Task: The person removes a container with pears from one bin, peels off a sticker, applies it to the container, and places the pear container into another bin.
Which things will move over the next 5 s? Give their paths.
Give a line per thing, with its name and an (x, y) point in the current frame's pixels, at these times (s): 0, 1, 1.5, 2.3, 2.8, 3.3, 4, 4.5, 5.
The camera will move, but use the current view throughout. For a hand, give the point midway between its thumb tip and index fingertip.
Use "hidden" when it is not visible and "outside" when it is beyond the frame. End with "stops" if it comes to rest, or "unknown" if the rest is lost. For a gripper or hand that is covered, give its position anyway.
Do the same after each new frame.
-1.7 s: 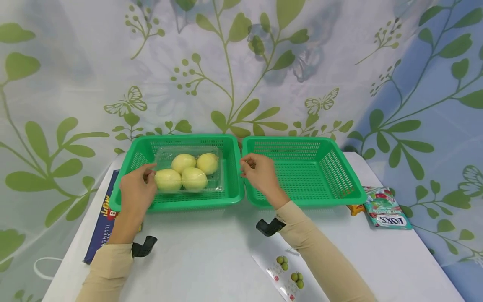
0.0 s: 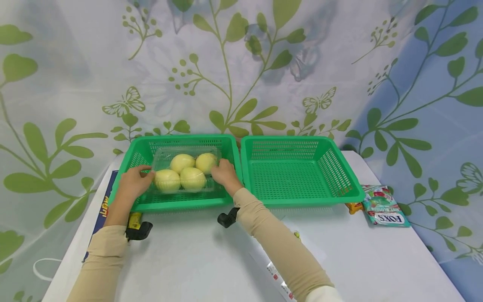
right hand: (221, 164) (220, 163) (221, 160) (222, 155) (230, 157) (231, 157) stops

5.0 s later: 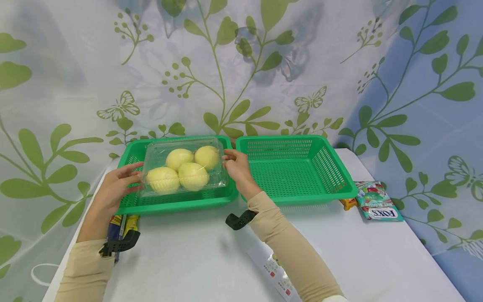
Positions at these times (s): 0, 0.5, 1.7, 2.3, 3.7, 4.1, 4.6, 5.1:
clear plastic container of pears: (183, 166) (184, 166) (185, 167) (187, 167) (188, 171) (189, 172) (191, 176) (195, 184)
left hand: (145, 168) (143, 167) (144, 169) (144, 168) (145, 173) (145, 174) (145, 178) (148, 183)
right hand: (228, 157) (229, 155) (232, 154) (234, 154) (239, 158) (239, 160) (244, 162) (249, 170)

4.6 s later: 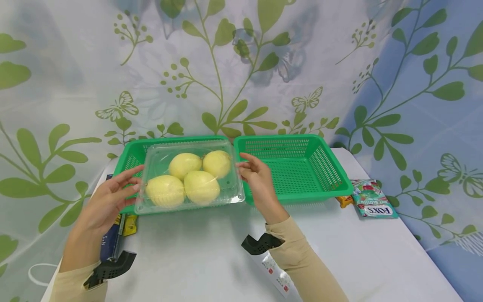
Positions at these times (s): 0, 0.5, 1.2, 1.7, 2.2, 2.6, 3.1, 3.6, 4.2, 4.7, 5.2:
clear plastic container of pears: (190, 174) (194, 183) (196, 192) (196, 196) (197, 203) (199, 207) (200, 211) (201, 216) (204, 223) (209, 230) (209, 233)
left hand: (145, 177) (147, 182) (148, 193) (147, 195) (149, 202) (150, 204) (151, 207) (151, 212) (154, 219) (160, 226) (162, 228)
right hand: (242, 160) (247, 168) (250, 177) (251, 181) (252, 186) (253, 191) (254, 195) (256, 199) (259, 203) (262, 207) (261, 210)

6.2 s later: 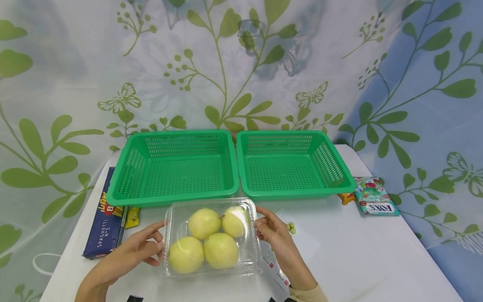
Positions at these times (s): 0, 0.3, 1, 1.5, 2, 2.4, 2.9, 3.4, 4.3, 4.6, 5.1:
white sticker with pear picture: (291, 229) (291, 229) (291, 229) (291, 229) (291, 229) (291, 229) (288, 232) (288, 231) (288, 231) (283, 224) (250, 221)
left hand: (167, 233) (168, 235) (166, 233) (165, 229) (164, 228) (164, 228) (164, 228) (164, 228) (164, 227) (158, 224) (163, 218)
right hand: (258, 216) (257, 219) (253, 220) (252, 214) (253, 214) (280, 212) (294, 222) (292, 224) (295, 217) (288, 211) (253, 204)

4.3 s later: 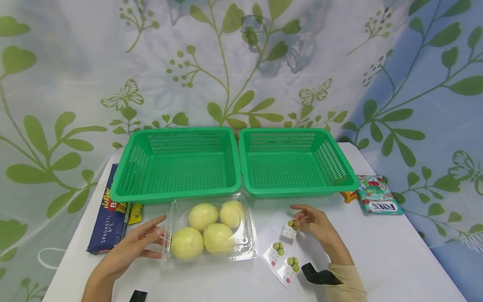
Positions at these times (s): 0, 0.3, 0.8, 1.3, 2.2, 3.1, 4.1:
white sticker with pear picture: (291, 229) (286, 222) (253, 219) (219, 220) (212, 219) (212, 221) (212, 224)
left hand: (166, 224) (161, 221) (166, 215) (196, 227) (211, 237) (214, 237) (213, 221)
right hand: (297, 215) (291, 209) (255, 202) (221, 205) (213, 204) (218, 211) (214, 222)

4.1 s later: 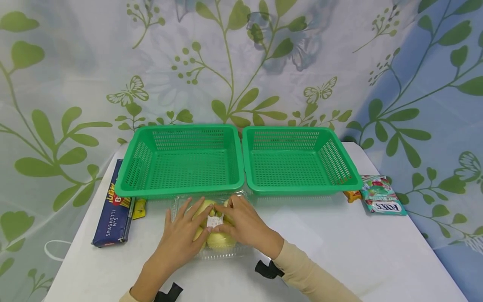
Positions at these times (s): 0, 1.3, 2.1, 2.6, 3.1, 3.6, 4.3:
clear plastic container of pears: (212, 227) (213, 231) (215, 235) (217, 238) (219, 237) (224, 227) (240, 205)
white sticker with pear picture: (215, 221) (216, 223) (219, 227) (221, 229) (222, 228) (227, 218) (242, 196)
left hand: (215, 218) (173, 226) (173, 228) (171, 231) (172, 228) (176, 220) (191, 201)
right hand: (217, 219) (258, 219) (262, 225) (266, 226) (271, 223) (278, 213) (291, 192)

